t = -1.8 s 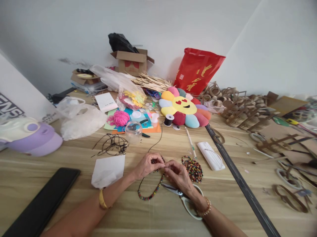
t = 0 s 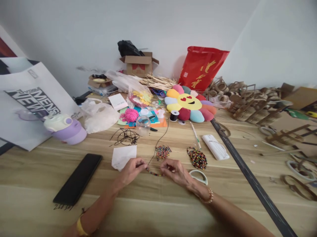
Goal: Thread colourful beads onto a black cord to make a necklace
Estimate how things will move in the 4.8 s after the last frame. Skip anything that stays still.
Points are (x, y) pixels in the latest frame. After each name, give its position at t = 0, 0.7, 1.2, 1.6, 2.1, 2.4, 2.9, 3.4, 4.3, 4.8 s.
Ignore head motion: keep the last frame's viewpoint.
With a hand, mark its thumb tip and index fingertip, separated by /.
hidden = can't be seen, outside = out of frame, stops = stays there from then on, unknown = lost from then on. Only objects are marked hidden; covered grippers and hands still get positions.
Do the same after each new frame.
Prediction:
black cord strung with colourful beads: (155, 174) (146, 180) (146, 180) (147, 180) (144, 182) (144, 182) (145, 177) (145, 180) (148, 174) (150, 179)
left hand: (148, 165)/(147, 168) (153, 165)/(150, 167) (154, 166)/(151, 167) (153, 168)/(154, 173) (154, 171)/(153, 178) (154, 168)/(151, 176) (152, 163)/(151, 171) (155, 164)/(154, 173) (153, 164)/(157, 170) (153, 167)/(157, 173)
right hand: (161, 169)/(161, 172) (151, 165)/(151, 167) (152, 164)/(155, 167) (153, 162)/(155, 163) (152, 163)/(155, 164) (154, 161)/(156, 161) (153, 164)/(155, 173) (152, 163)/(148, 166) (154, 160)/(156, 167) (154, 160)/(157, 167)

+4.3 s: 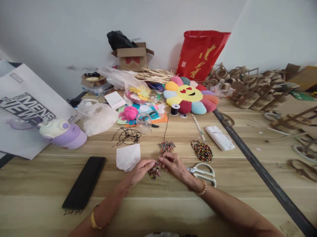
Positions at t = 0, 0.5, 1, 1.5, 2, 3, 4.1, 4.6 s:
left hand: (158, 162)/(163, 167) (159, 166)/(163, 170) (159, 171)/(160, 177) (152, 170)/(154, 173) (156, 167)/(158, 167) (155, 170)/(159, 171) (153, 171)/(155, 173) (152, 171)/(154, 175)
right hand: (159, 158)/(161, 165) (159, 159)/(163, 165) (160, 165)/(162, 171) (163, 163)/(164, 167) stops

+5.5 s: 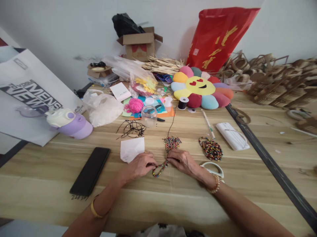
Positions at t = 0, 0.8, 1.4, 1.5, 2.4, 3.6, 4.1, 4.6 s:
left hand: (156, 167)/(158, 169) (153, 169)/(155, 171) (154, 168)/(155, 170) (154, 169)/(155, 171) (155, 177)/(155, 177) (158, 176)/(156, 176) (161, 176)/(158, 174) (159, 174)/(158, 175)

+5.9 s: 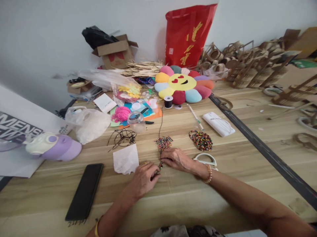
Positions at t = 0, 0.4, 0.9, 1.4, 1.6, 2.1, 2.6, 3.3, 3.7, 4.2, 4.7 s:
left hand: (157, 174)/(158, 173) (157, 173)/(160, 172) (158, 172)/(160, 174) (158, 171)/(162, 171) (158, 172)/(162, 172) (160, 170)/(164, 167) (160, 171)/(164, 170) (164, 157)/(162, 157) (160, 152)/(156, 154) (150, 150)/(152, 149) (146, 148)/(149, 148)
right hand: (162, 160)/(163, 163) (162, 160)/(163, 163) (162, 160)/(164, 163) (162, 160)/(164, 163) (162, 160)/(164, 163) (162, 159)/(165, 163) (162, 159)/(162, 162) (162, 159)/(164, 161) (162, 155)/(165, 162) (164, 155)/(165, 154) (164, 153)/(167, 153)

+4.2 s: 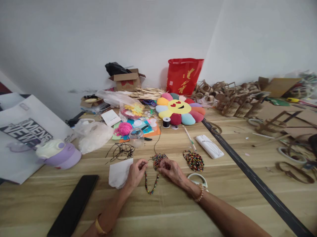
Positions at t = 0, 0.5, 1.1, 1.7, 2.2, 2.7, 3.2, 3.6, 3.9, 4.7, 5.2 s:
left hand: (147, 165)/(148, 165) (143, 163)/(146, 163) (157, 165)/(158, 165) (156, 163)/(156, 160) (157, 163)/(157, 161) (157, 164)/(156, 161) (154, 166)/(156, 167) (156, 167)/(157, 170) (155, 165)/(158, 167) (156, 163)/(156, 162) (156, 163)/(156, 163)

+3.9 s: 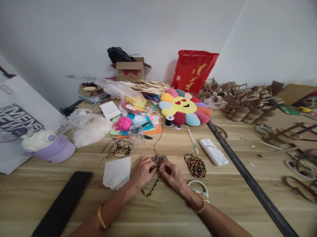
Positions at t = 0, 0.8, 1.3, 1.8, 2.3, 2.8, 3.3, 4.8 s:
right hand: (160, 170)/(161, 172) (160, 168)/(161, 172) (160, 169)/(162, 172) (161, 169)/(161, 172) (160, 170)/(161, 172) (160, 170)/(160, 173) (160, 169)/(160, 166) (161, 168)/(161, 170)

